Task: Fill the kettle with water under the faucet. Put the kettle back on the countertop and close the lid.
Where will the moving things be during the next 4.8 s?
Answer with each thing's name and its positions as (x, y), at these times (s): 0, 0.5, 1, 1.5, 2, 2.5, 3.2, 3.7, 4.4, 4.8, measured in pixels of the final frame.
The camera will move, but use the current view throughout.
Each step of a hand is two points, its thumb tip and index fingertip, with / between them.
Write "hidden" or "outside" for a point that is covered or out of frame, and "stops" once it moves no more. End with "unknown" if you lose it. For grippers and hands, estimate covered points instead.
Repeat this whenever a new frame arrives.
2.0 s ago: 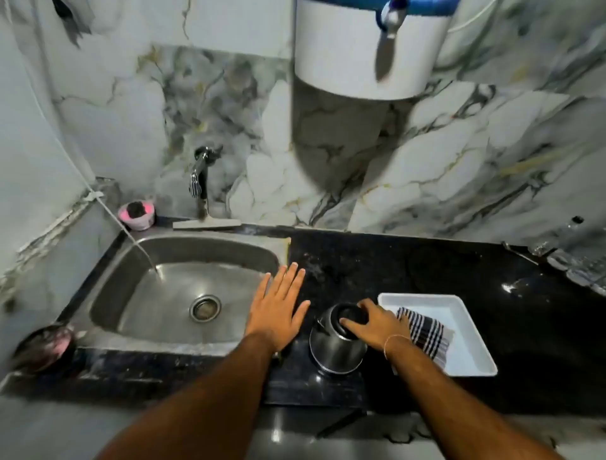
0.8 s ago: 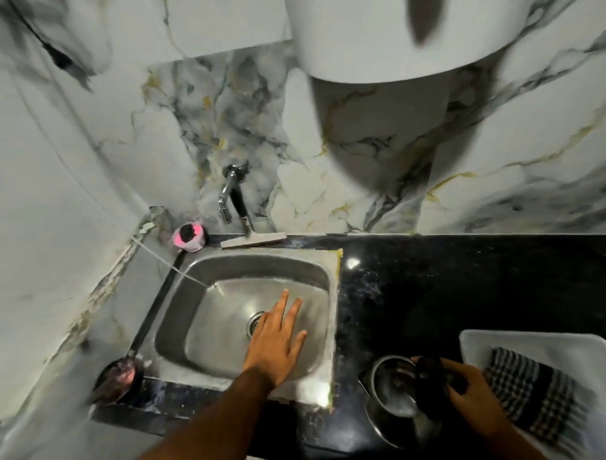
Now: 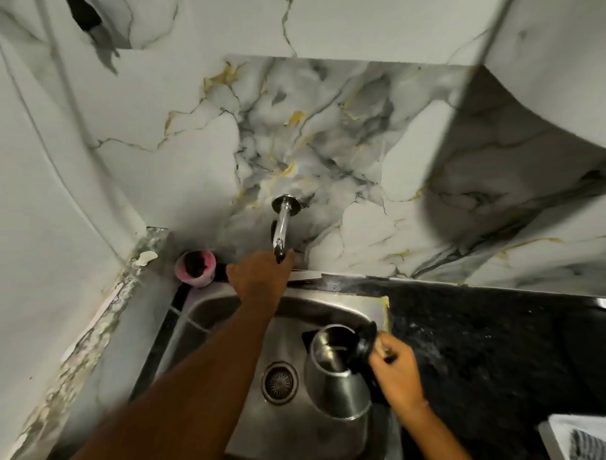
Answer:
steel kettle with black lid and handle: (339, 370) (282, 307) (287, 309) (288, 305) (290, 310) (287, 311) (285, 308) (287, 309) (382, 369) outside
left hand: (294, 250)/(272, 270) (289, 263)/(272, 269) (288, 260)/(280, 263) (282, 266)/(280, 268) (282, 269)/(284, 261) (284, 268)/(285, 259) (282, 270)/(284, 258) (297, 265)/(276, 263) (330, 330)/(316, 308) (436, 427)/(419, 382)
right hand: (361, 351)/(382, 368) (307, 282)/(322, 303) (307, 282)/(325, 303) (306, 280)/(325, 296) (309, 284)/(325, 301) (308, 286)/(326, 307) (307, 281)/(324, 297) (307, 282)/(328, 302) (429, 352)/(442, 380) (594, 448)/outside

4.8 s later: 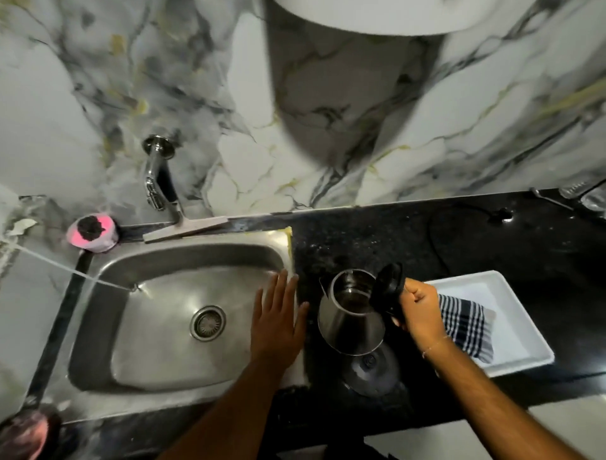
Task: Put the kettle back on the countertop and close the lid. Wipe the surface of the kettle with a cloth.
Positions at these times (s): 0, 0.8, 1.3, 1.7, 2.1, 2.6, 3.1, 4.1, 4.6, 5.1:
steel kettle with black lid and handle: (353, 311) (386, 355) (391, 358) (403, 367) (401, 368) (409, 371) (408, 374) (400, 370) (386, 373) (396, 358)
black and white checked cloth: (466, 325) (466, 325) (466, 325) (466, 325) (466, 325) (466, 325) (444, 324) hidden hidden (416, 305)
left hand: (303, 304)/(293, 276) (332, 345)/(317, 316) (347, 311)/(333, 284) (410, 283)/(391, 254) (410, 285)/(393, 254) (408, 299)/(391, 273) (411, 301)/(393, 281) (414, 303)/(390, 271) (410, 301)/(382, 271) (407, 300)/(383, 272)
right hand: (392, 279)/(401, 308) (409, 333)/(406, 341) (409, 337)/(410, 336) (411, 337)/(404, 326) (393, 345)/(407, 330) (401, 345)/(405, 334) (457, 327)/(473, 308) unknown

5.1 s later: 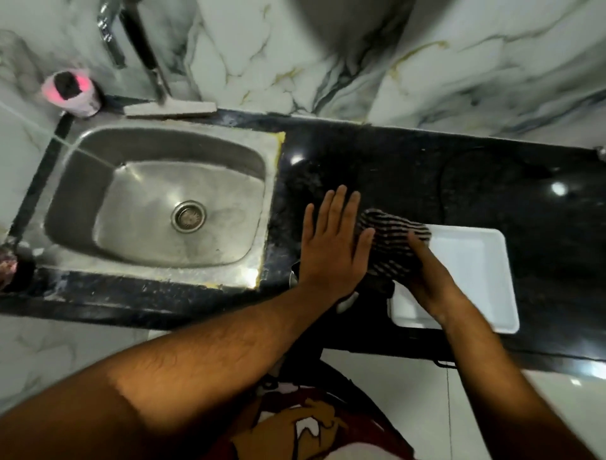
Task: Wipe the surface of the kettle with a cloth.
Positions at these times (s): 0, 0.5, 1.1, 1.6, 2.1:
steel kettle with black lid and handle: (333, 283) (334, 297) (319, 275) (318, 278) (332, 284)
black and white checked cloth: (390, 243) (377, 330) (357, 323) (339, 317) (482, 301)
left hand: (365, 227)/(349, 192) (362, 225)/(350, 203) (365, 230)/(365, 221) (362, 227)/(365, 220) (359, 225)/(364, 228)
right hand: (409, 234)/(385, 236) (389, 325)/(371, 317) unknown

